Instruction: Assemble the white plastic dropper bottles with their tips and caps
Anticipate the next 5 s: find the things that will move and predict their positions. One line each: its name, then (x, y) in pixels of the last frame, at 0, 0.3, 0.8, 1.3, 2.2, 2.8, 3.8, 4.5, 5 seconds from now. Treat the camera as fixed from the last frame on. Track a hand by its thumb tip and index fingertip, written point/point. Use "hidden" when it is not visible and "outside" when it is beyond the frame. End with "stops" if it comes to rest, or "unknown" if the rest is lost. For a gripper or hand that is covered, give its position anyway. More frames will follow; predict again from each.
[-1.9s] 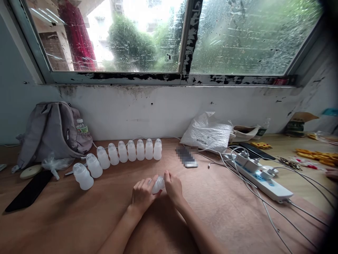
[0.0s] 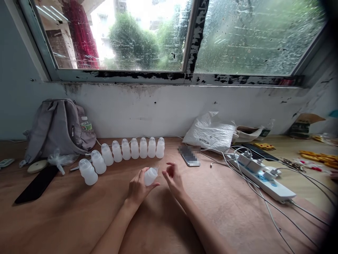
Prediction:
white plastic bottle body: (149, 179) (155, 186) (153, 200) (143, 195) (145, 187) (147, 171) (169, 151) stops
white screw ring: (153, 173) (162, 180) (162, 182) (151, 174) (162, 171) (156, 179) (156, 178) (144, 176) (141, 175)
clear silicone dropper tip: (156, 169) (155, 168) (155, 167) (154, 165) (167, 171) (156, 176) (156, 177) hidden hidden
left hand: (156, 181)/(149, 169) (160, 186)/(157, 180) (165, 198)/(164, 193) (149, 183)/(156, 188) (147, 173)/(154, 180) (152, 176)/(146, 165) (155, 184)/(152, 173) (146, 179)/(147, 172) (143, 177)/(145, 173)
right hand: (164, 169)/(167, 164) (156, 176)/(161, 180) (156, 179)/(162, 184) (161, 172)/(160, 170) (167, 167)/(167, 169) (159, 171)/(160, 165) (168, 151)/(171, 146) (147, 171)/(146, 173) (145, 170)/(143, 169)

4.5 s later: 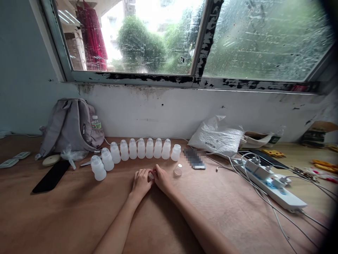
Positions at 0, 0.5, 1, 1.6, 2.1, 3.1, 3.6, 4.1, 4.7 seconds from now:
white screw ring: (151, 176) (148, 174) (148, 175) (151, 173) (137, 168) (130, 169) (130, 168) hidden hidden
left hand: (153, 178)/(153, 172) (150, 176)/(151, 173) (149, 176)/(149, 173) (153, 176)/(150, 171) (140, 168)/(138, 162) (132, 169)/(129, 164) (131, 169)/(130, 163) (130, 168)/(131, 162) (137, 166)/(138, 160)
right hand: (153, 170)/(153, 173) (152, 170)/(150, 169) (154, 173)/(152, 170) (157, 170)/(158, 167) (158, 166)/(158, 166) (153, 168)/(151, 167) (153, 167)/(151, 165) (175, 172)/(173, 171) (167, 146)/(168, 140)

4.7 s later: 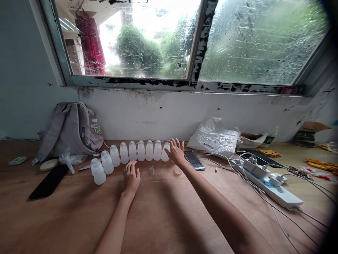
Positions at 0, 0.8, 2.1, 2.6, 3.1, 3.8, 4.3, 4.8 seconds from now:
white plastic bottle body: (165, 155) (166, 190) (154, 183) (166, 188) (157, 184) (160, 187) (149, 168) (151, 167)
clear dome cap: (167, 145) (177, 176) (173, 169) stops
white screw ring: hidden (174, 179) (161, 168) (171, 176) (163, 167) (169, 172) (162, 184) (160, 184)
clear silicone dropper tip: hidden hidden (164, 163) (164, 162) (165, 161) (172, 168) (162, 181) (160, 183)
left hand: (137, 168)/(138, 162) (173, 198)/(171, 192) (160, 181)/(162, 178) (172, 192)/(169, 184) (162, 183)/(164, 179) (163, 180)/(165, 184) (151, 170)/(148, 163) (155, 173)/(147, 161)
right hand: (167, 148)/(167, 142) (177, 170)/(178, 176) (174, 166)/(174, 160) (166, 171)/(166, 170) (172, 167)/(171, 163) (175, 165)/(173, 167) (161, 180)/(161, 182) (160, 159)/(159, 160)

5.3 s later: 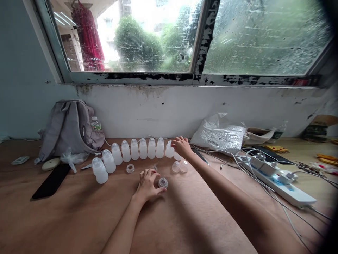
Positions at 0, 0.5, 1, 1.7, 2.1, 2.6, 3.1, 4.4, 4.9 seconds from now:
white plastic bottle body: (160, 151) (160, 151) (160, 151) (160, 151) (160, 151) (160, 151) (160, 151) (164, 153) (169, 185)
clear dome cap: (161, 140) (161, 140) (161, 140) (161, 140) (161, 140) (161, 140) (161, 140) (173, 151) (179, 174)
white screw ring: (163, 183) (162, 182) (153, 173) (153, 174) (141, 167) (140, 167) (137, 168) stops
clear silicone dropper tip: (163, 181) (163, 181) (156, 173) (158, 173) (162, 169) (160, 167) stops
left hand: (166, 191)/(162, 176) (166, 189)/(162, 179) (152, 175)/(153, 170) (153, 176)/(153, 170) (142, 169)/(139, 165) (141, 170)/(138, 163) (136, 170)/(135, 164) (156, 172)/(151, 159) (175, 192)/(172, 181)
right hand: (172, 145)/(172, 145) (172, 145)/(171, 143) (155, 175)/(154, 171) (160, 176)/(157, 173) (165, 170)/(161, 166) (161, 169)/(159, 167) (161, 167)/(160, 164) (167, 154)/(167, 146) (173, 172)/(176, 172)

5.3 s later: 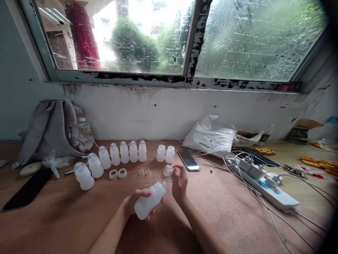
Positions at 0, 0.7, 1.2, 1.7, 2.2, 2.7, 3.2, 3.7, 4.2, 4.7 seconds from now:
white plastic bottle body: (147, 203) (139, 181) (153, 187) (152, 202) (148, 197) (145, 181) (143, 172) (154, 151) stops
clear dome cap: (168, 171) (161, 170) (161, 169) (161, 169) (161, 169) (161, 169) (161, 169) (161, 169) (161, 169) (159, 171)
white screw ring: (160, 189) (137, 166) (159, 179) (158, 182) (156, 181) (159, 178) (152, 187) (151, 186) (147, 180) (138, 175)
clear silicone dropper tip: (165, 184) (137, 161) (147, 167) (160, 176) (159, 174) (162, 175) (152, 185) (152, 184) (147, 179) (139, 174)
left hand: (151, 193)/(162, 202) (138, 171)/(145, 169) (157, 191)/(155, 181) (155, 201)/(162, 199) (154, 199)/(158, 198) (143, 175)/(152, 176) (147, 178)/(140, 168) (155, 192)/(147, 171) (151, 185)/(147, 179) (141, 178)/(138, 173)
right hand: (177, 168)/(174, 168) (160, 170)/(162, 163) (152, 175)/(151, 175) (156, 180)/(150, 169) (162, 170)/(162, 175) (163, 172)/(164, 175) (157, 173)/(155, 166) (160, 148)/(158, 148) (154, 148)/(152, 149) (157, 159)/(154, 156)

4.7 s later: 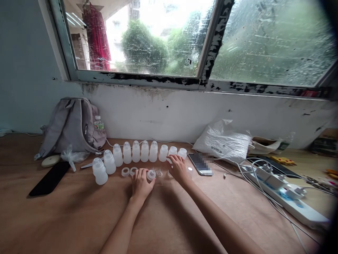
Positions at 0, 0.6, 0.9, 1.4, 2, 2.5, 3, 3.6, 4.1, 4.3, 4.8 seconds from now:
white screw ring: (151, 175) (153, 176) (155, 181) (161, 174) (168, 164) (164, 163) (160, 162) (143, 172) stops
clear silicone dropper tip: (152, 174) (154, 175) (158, 180) (165, 177) (169, 175) (183, 169) (180, 168) (167, 174) stops
left hand: (153, 178)/(150, 173) (155, 179)/(153, 173) (156, 181)/(157, 177) (155, 178)/(154, 177) (154, 177)/(154, 175) (169, 167)/(168, 166) (160, 164)/(159, 163) (144, 174)/(144, 173) (144, 174)/(142, 166) (143, 174)/(142, 168) (143, 175)/(140, 165)
right hand: (169, 161)/(166, 157) (172, 173)/(171, 166) (159, 180)/(158, 178) (164, 180)/(162, 175) (167, 176)/(168, 172) (183, 169)/(184, 166) (179, 170)/(179, 166) (168, 175)/(166, 170) stops

